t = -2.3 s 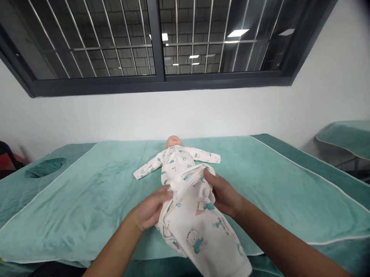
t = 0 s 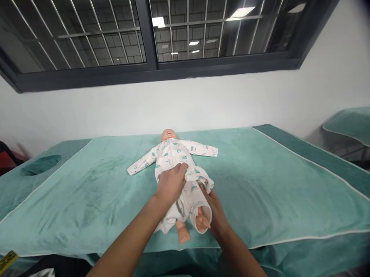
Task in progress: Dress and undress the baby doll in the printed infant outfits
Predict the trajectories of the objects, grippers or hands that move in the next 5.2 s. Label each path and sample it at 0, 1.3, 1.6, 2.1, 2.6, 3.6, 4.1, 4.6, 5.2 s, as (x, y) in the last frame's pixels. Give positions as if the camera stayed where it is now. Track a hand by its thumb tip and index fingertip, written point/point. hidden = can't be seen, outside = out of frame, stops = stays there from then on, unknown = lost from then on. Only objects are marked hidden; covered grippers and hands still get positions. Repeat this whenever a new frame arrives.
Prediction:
printed baby pants: (190, 199) (174, 198) (176, 197) (177, 202) (177, 204) (177, 206) (183, 227) (180, 235) (172, 216)
left hand: (181, 177)/(186, 172) (172, 172)/(174, 176) (173, 164)/(171, 166) (170, 166)/(169, 167) (171, 162)/(172, 171) (171, 177)/(175, 174) (163, 222)/(167, 214) (158, 228)/(162, 226) (154, 187)/(158, 185)

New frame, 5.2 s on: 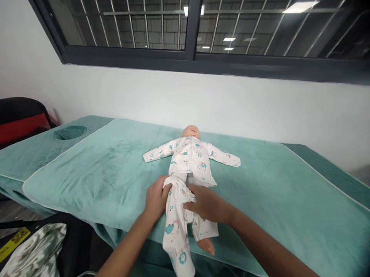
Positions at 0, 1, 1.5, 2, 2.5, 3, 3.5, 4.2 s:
printed baby pants: (182, 217) (185, 204) (186, 202) (187, 203) (187, 204) (187, 200) (191, 191) (191, 174)
left hand: (169, 182)/(172, 181) (170, 168)/(175, 162) (171, 154)/(170, 158) (169, 169)/(172, 168) (172, 173)/(173, 175) (170, 162)/(168, 164) (175, 151)/(173, 153) (180, 144)/(180, 145)
right hand: (184, 205)/(187, 199) (191, 176)/(193, 174) (221, 155)/(220, 160) (208, 181)/(208, 186) (208, 188)/(210, 189) (209, 176)/(214, 185) (210, 161)/(211, 162) (205, 145)/(205, 150)

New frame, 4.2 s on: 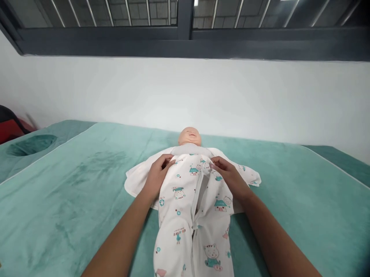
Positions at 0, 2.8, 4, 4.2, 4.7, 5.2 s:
printed baby pants: (193, 214) (192, 228) (193, 225) (193, 223) (193, 218) (193, 204)
baby doll: (191, 154) (192, 166) (191, 163) (191, 162) (191, 158) (190, 168)
right hand: (212, 163)/(211, 168) (213, 190)/(209, 182) (213, 185)/(214, 180) (214, 184)/(213, 180) (214, 169)/(213, 171) (204, 151)/(203, 156)

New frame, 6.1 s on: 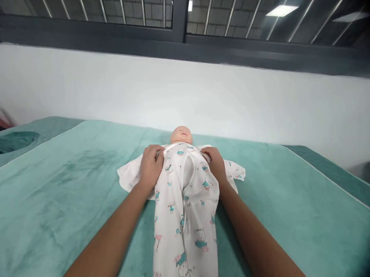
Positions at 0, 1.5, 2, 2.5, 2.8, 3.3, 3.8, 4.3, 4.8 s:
printed baby pants: (186, 206) hidden hidden (183, 217) (192, 209) (192, 212) (190, 216) (188, 236) (188, 236)
printed baby shirt: (131, 174) (131, 174) (131, 174) (131, 174) (131, 174) (131, 174) (131, 174) (143, 187) (176, 182)

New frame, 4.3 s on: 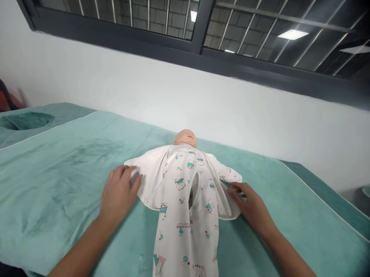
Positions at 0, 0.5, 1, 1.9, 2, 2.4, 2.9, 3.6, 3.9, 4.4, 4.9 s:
printed baby shirt: (153, 174) (186, 170) (188, 172) (187, 182) stops
left hand: (140, 178)/(139, 173) (164, 164)/(162, 168) (184, 171)/(193, 176) (190, 144)/(190, 149) (189, 143)/(190, 146) (190, 142)/(191, 144) (191, 143)/(191, 144) (192, 143)/(189, 143) stops
right hand: (229, 191)/(227, 190) (221, 169)/(227, 177) (206, 166)/(207, 174) (193, 143)/(193, 148) (194, 142)/(192, 147) stops

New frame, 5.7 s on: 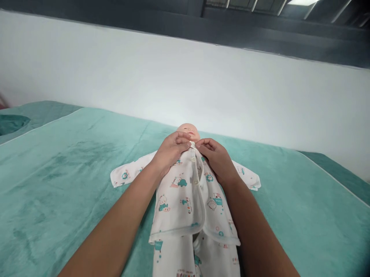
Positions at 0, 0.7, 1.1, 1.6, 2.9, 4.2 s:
left hand: (192, 144)/(192, 139) (190, 143)/(193, 145) (187, 146)/(195, 145) (186, 146)/(193, 146) (196, 157)/(196, 161) (198, 159)/(197, 162)
right hand: (197, 146)/(197, 146) (196, 147)/(193, 145) (197, 147)/(194, 145) (204, 143)/(204, 143) (203, 162)/(202, 162) (203, 160)/(202, 161)

